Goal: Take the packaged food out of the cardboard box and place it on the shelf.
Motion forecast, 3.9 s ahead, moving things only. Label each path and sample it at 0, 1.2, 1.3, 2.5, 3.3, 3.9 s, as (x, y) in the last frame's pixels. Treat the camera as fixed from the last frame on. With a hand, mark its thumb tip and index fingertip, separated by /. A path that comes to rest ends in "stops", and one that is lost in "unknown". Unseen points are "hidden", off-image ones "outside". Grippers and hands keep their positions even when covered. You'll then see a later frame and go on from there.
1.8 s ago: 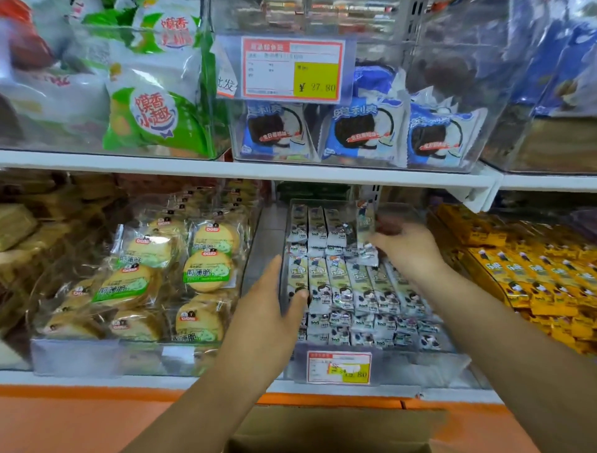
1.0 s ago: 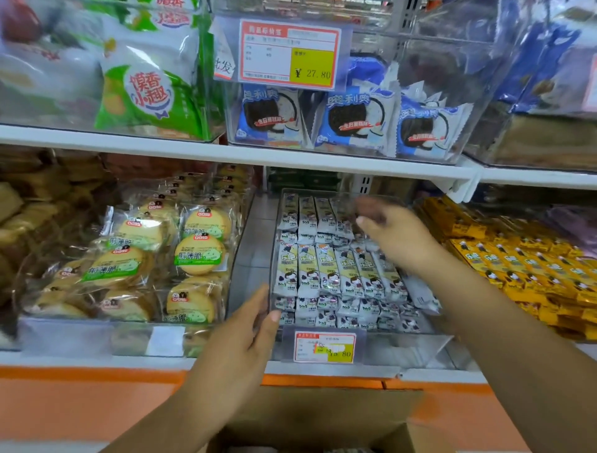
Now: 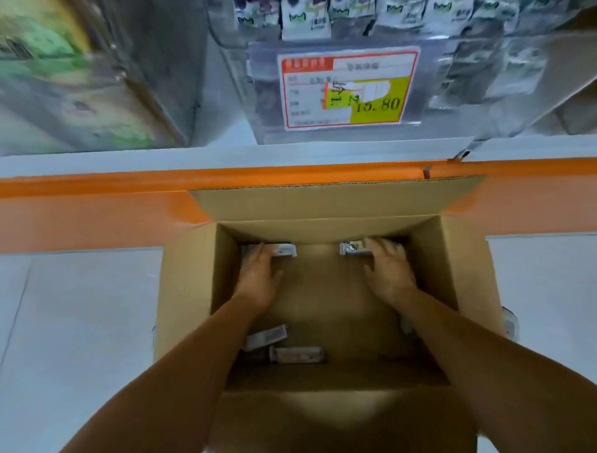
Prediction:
small white snack packet: (359, 248) (368, 305) (378, 297) outside outside outside
small white snack packet: (272, 250) (323, 269) (325, 258) outside outside hidden
left hand: (278, 269)/(273, 245) (353, 303)/(354, 286) (367, 299)/(366, 286) outside outside outside
right hand: (366, 261)/(366, 236) (374, 301)/(375, 230) (386, 282)/(424, 200) outside outside unknown

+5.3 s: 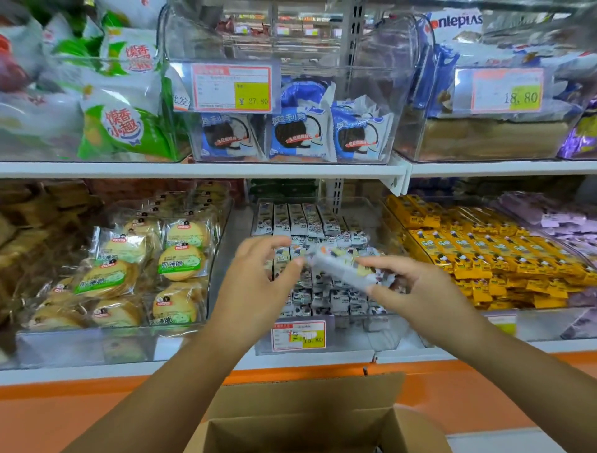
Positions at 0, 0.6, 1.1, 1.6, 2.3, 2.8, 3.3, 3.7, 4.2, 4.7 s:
small white snack packet: (343, 268) (340, 211) (341, 218) stops
small white snack packet: outside outside outside outside outside outside outside outside (347, 426) (358, 266)
small white snack packet: outside outside outside outside outside outside outside outside (278, 443) (267, 278)
left hand: (297, 256)/(293, 238) (263, 264)/(247, 234) (259, 267)/(251, 237) (261, 327)/(257, 285) outside outside outside outside (314, 429)/(313, 403) (304, 272)/(292, 264)
right hand: (367, 283)/(354, 256) (342, 215)/(353, 207) (336, 226)/(340, 215) (361, 288)/(351, 265) outside outside outside outside outside/(364, 420) (381, 286)/(369, 262)

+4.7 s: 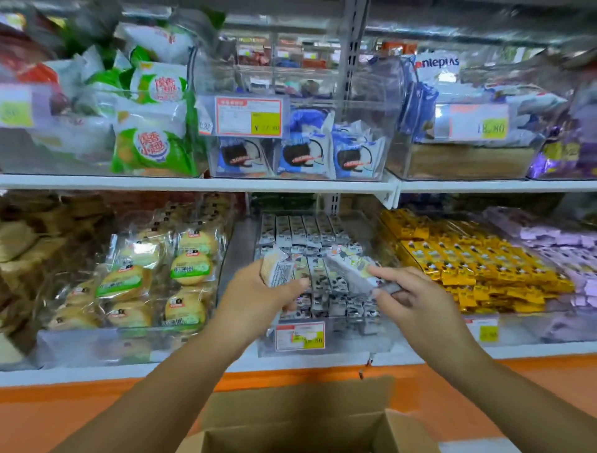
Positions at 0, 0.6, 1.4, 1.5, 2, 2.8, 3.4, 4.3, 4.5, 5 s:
small white snack packet: (354, 270) (354, 230) stops
small white snack packet: (276, 278) (279, 258) (282, 288) (287, 291) (295, 290) (271, 264) (267, 258) stops
left hand: (307, 276)/(296, 269) (291, 259)/(282, 232) (303, 278)/(281, 268) (304, 277)/(287, 273) (280, 276)/(276, 254) (256, 284)/(245, 259) (257, 351)/(251, 333) outside outside outside
right hand: (375, 289)/(365, 266) (358, 234)/(359, 225) (292, 325)/(293, 281) (293, 321)/(294, 286) (300, 325)/(299, 285) (262, 273)/(269, 257) (332, 324)/(323, 305) outside stops

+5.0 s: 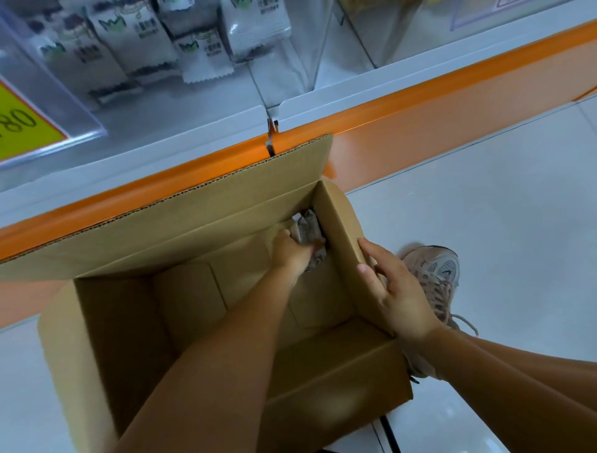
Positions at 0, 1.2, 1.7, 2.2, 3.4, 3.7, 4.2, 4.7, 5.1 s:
small white snack packet: (311, 229) (294, 254) (302, 354) hidden hidden hidden hidden hidden hidden
small white snack packet: (304, 245) (267, 269) (114, 338) hidden hidden hidden hidden hidden hidden
left hand: (322, 240)/(303, 239) (304, 273)/(295, 240) (198, 299)/(183, 238) unknown
right hand: (360, 266)/(359, 236) (297, 305)/(302, 249) (349, 345)/(294, 345) unknown

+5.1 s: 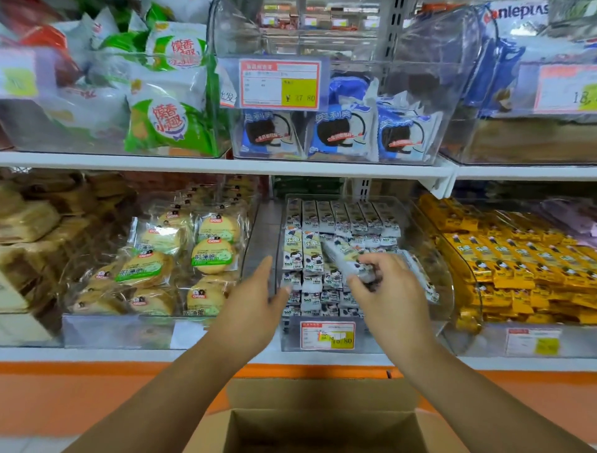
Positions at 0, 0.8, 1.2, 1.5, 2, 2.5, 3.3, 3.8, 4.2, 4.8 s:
small white snack packet: (347, 259) (333, 251) stops
small white snack packet: (419, 276) (419, 276) (419, 284) (406, 272) (404, 272) (402, 260) stops
left hand: (289, 285)/(271, 248) (376, 281)/(380, 239) (433, 301)/(433, 267) (417, 293)/(417, 269) (408, 293)/(416, 260) (353, 273)/(358, 245) (333, 253)/(333, 236) (327, 241)/(326, 218) (326, 259)/(331, 229) (328, 262)/(331, 231)
right hand: (350, 270)/(359, 252) (452, 279)/(441, 260) (485, 309)/(476, 283) (478, 308)/(471, 283) (469, 306)/(465, 277) (411, 296)/(397, 271) (356, 258)/(350, 238) (350, 240)/(354, 219) (353, 254)/(349, 232) (353, 247)/(347, 225)

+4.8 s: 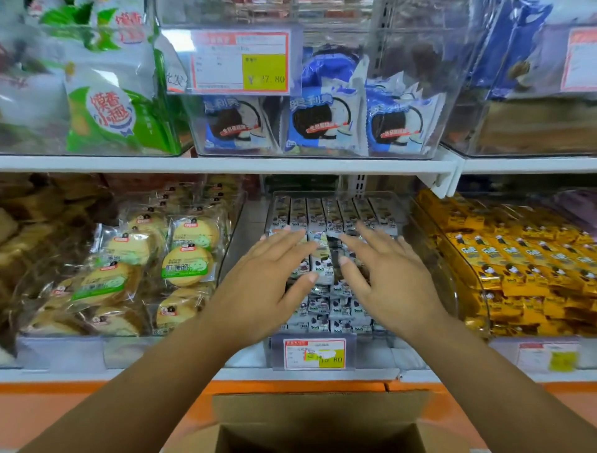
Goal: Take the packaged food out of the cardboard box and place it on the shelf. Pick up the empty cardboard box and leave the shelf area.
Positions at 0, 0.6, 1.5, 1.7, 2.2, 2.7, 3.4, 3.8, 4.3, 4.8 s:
open cardboard box: (319, 430) (319, 430) (319, 430) (319, 430) outside outside hidden hidden hidden hidden
left hand: (314, 273)/(319, 235) (315, 291)/(316, 252) outside outside outside outside unknown
right hand: (343, 254)/(338, 227) (389, 302)/(390, 259) outside outside outside outside outside outside outside unknown

